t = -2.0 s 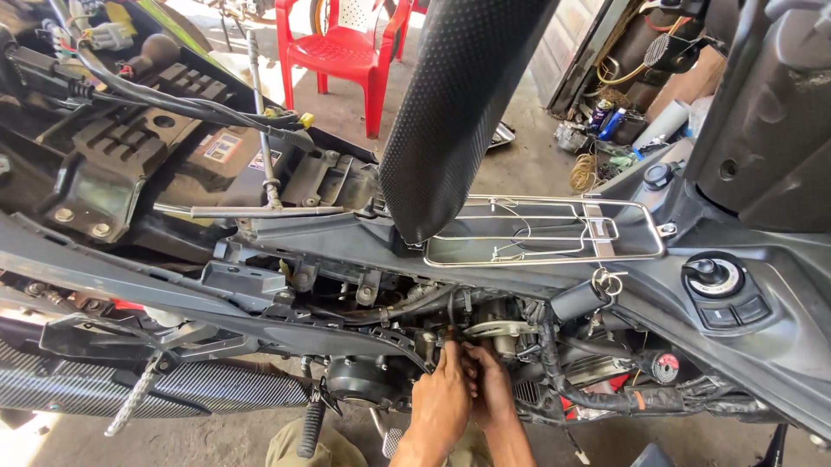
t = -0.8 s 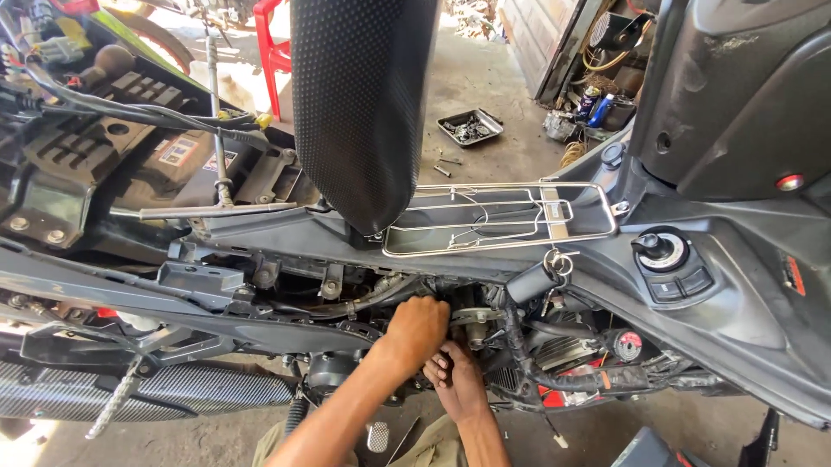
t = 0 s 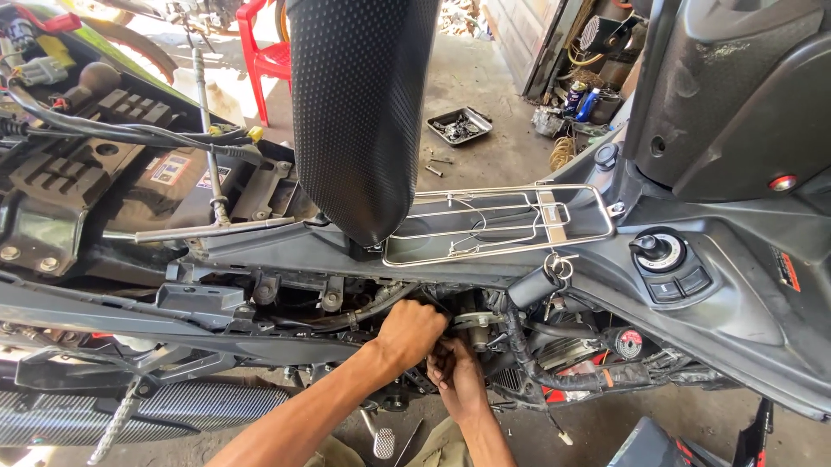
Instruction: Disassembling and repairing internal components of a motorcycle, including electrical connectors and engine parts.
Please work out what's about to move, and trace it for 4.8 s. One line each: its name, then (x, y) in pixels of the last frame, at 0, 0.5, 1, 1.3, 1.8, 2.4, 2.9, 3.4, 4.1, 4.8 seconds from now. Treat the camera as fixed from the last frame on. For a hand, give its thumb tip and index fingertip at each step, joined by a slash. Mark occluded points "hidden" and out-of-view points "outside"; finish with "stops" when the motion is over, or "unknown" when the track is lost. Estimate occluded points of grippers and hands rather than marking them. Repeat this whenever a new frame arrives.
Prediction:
right hand: (446, 340)/(440, 348) (445, 341)/(444, 349) (446, 342)/(446, 348) (445, 344)/(444, 351) (459, 371)/(451, 349) (438, 366)/(461, 336) (444, 356)/(464, 329) (444, 353)/(465, 323) (455, 351)/(465, 326) (452, 352)/(463, 325)

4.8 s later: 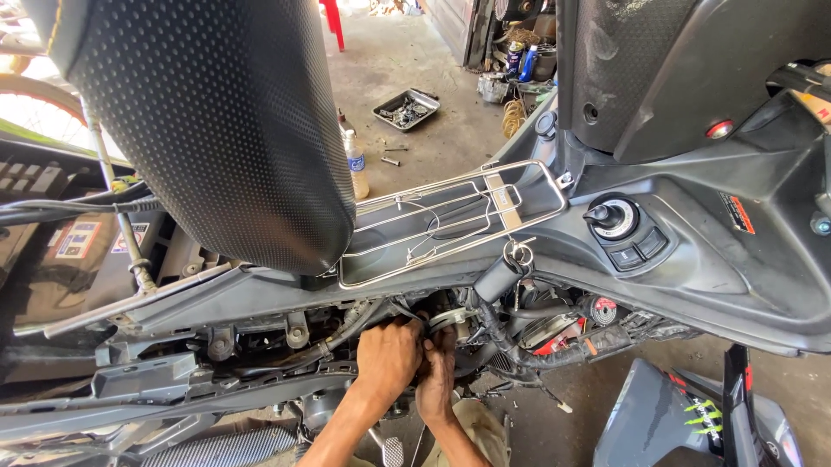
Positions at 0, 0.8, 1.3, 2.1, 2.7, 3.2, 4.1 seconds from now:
left hand: (414, 339)/(408, 337) (402, 348)/(399, 326) (401, 342)/(398, 343) (396, 347)/(387, 347) (392, 349)/(385, 353) (394, 356)/(388, 365) (408, 362)/(398, 354)
right hand: (433, 350)/(440, 320) (427, 352)/(428, 337) (423, 352)/(421, 350) (424, 355)/(422, 350) (424, 354)/(423, 339) (430, 372)/(443, 344) (431, 334)/(425, 319)

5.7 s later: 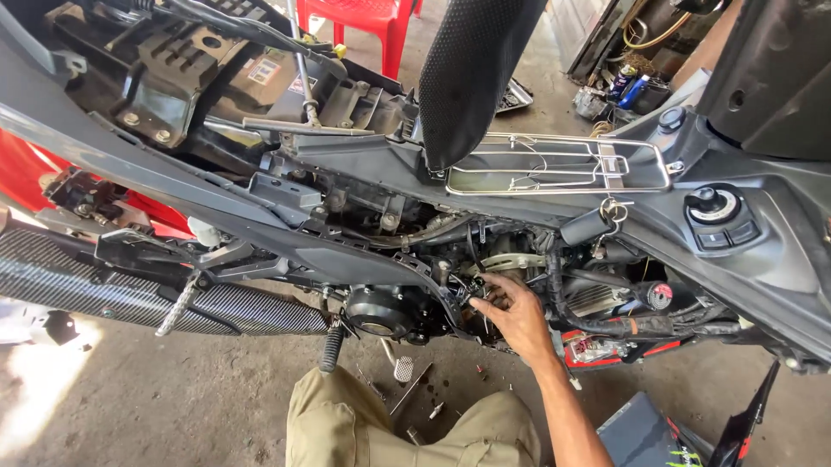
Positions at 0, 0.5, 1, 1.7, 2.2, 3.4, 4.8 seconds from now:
right hand: (473, 306)/(483, 280) (472, 305)/(479, 284) (479, 306)/(485, 275) (467, 361)/(469, 333) (458, 411)/(464, 395) (519, 416)/(533, 401) (516, 418)/(530, 404)

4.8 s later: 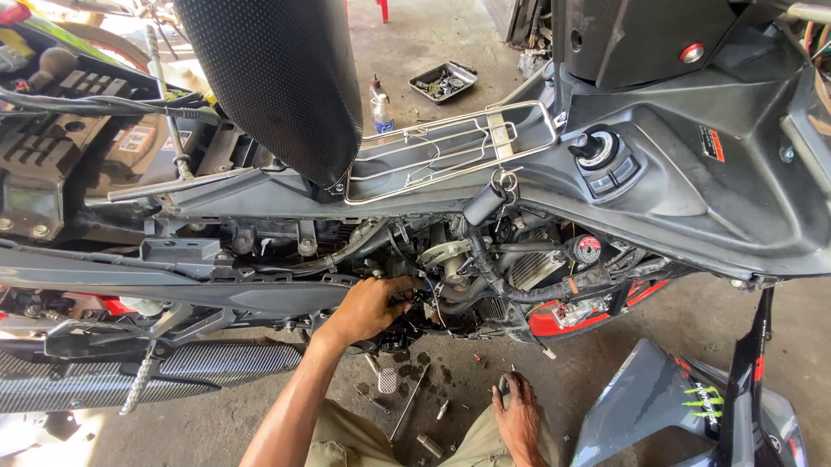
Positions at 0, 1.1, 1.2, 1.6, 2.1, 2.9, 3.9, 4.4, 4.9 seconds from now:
left hand: (402, 308)/(421, 286) (400, 316)/(410, 299) (402, 316)/(410, 298) (401, 312)/(410, 293) (408, 310)/(407, 296) (396, 306)/(407, 264) (402, 304)/(406, 267) (398, 313)/(408, 271) (407, 298)/(412, 274)

